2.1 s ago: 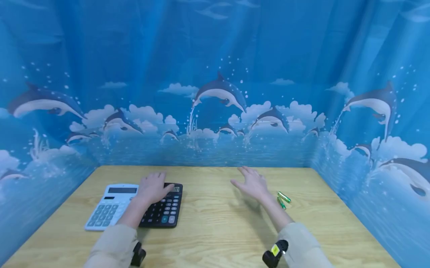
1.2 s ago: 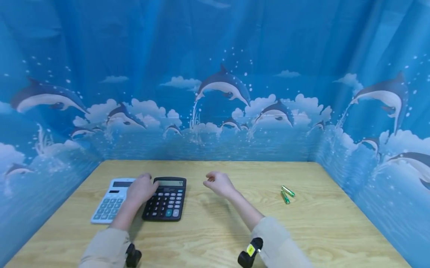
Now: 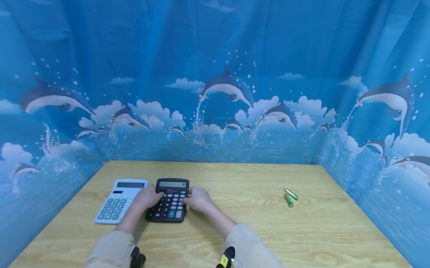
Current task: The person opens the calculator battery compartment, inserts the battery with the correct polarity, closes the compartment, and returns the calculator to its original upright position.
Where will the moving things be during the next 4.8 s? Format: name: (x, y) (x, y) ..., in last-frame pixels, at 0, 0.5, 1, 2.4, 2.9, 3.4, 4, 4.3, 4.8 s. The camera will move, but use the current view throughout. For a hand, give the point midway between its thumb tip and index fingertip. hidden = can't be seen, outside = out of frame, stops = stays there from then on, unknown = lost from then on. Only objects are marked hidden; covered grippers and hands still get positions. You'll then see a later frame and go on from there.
black calculator: (169, 199) (169, 200) (170, 199) (193, 184) (203, 180) (207, 181) (213, 176) (217, 172) (218, 169)
left hand: (155, 193) (156, 195) (157, 195) (178, 183) (189, 179) (194, 179) (202, 172) (208, 168) (211, 165)
right hand: (184, 198) (183, 199) (184, 201) (206, 184) (214, 184) (218, 184) (224, 179) stops

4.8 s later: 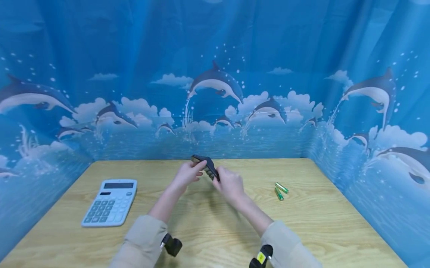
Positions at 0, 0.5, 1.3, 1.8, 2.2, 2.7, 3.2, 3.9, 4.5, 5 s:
black calculator: (208, 167) (204, 166) (205, 168) (202, 170) (206, 180) (211, 185) (214, 189) (218, 194) (219, 198) (216, 200)
black battery cover: hidden hidden (201, 157) (200, 155) (203, 165) (210, 171) (213, 175) (217, 181) (218, 184) (216, 187)
left hand: (202, 163) (200, 163) (195, 165) (188, 164) (192, 171) (195, 172) (197, 177) (202, 185) (203, 188) (201, 191)
right hand: (216, 176) (213, 179) (204, 180) (213, 174) (218, 168) (221, 173) (224, 181) (229, 186) (229, 189) (227, 191)

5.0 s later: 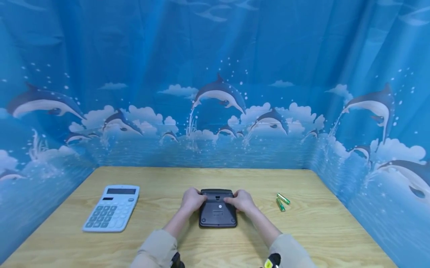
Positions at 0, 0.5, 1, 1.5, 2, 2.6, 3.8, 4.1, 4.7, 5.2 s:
black battery cover: (218, 194) (217, 196) (217, 196) (215, 196) (214, 195) (214, 196) (215, 195) (215, 195) (219, 187) (235, 184)
right hand: (228, 199) (228, 200) (223, 195) (216, 197) (216, 197) (216, 198) (216, 193) (215, 193) (221, 188) (237, 186)

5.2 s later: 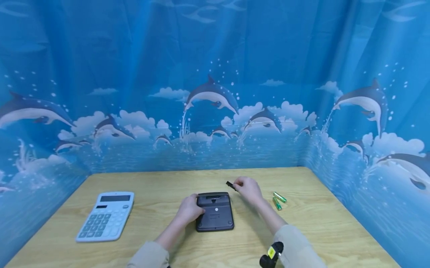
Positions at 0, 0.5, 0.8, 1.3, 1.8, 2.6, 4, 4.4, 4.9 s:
black battery cover: (231, 185) (246, 190) (247, 191) (248, 194) (248, 195) stops
left hand: (200, 204) (200, 204) (200, 204) (199, 204) (201, 204) (201, 205) (212, 227) (210, 228) (208, 229)
right hand: (233, 186) (247, 191) (249, 192) (251, 197) (252, 199) (253, 193) (278, 197) stops

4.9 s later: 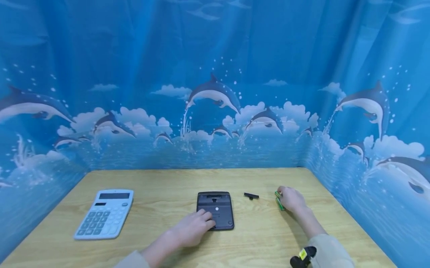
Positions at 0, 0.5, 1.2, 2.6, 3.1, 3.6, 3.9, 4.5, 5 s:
green battery: (277, 194) (281, 196) (282, 196) (243, 184) (224, 187) (215, 191) (210, 194) (209, 195) hidden
right hand: (280, 195) (284, 196) (283, 195) (240, 187) (222, 189) (211, 192) (208, 193) (206, 196) (205, 195)

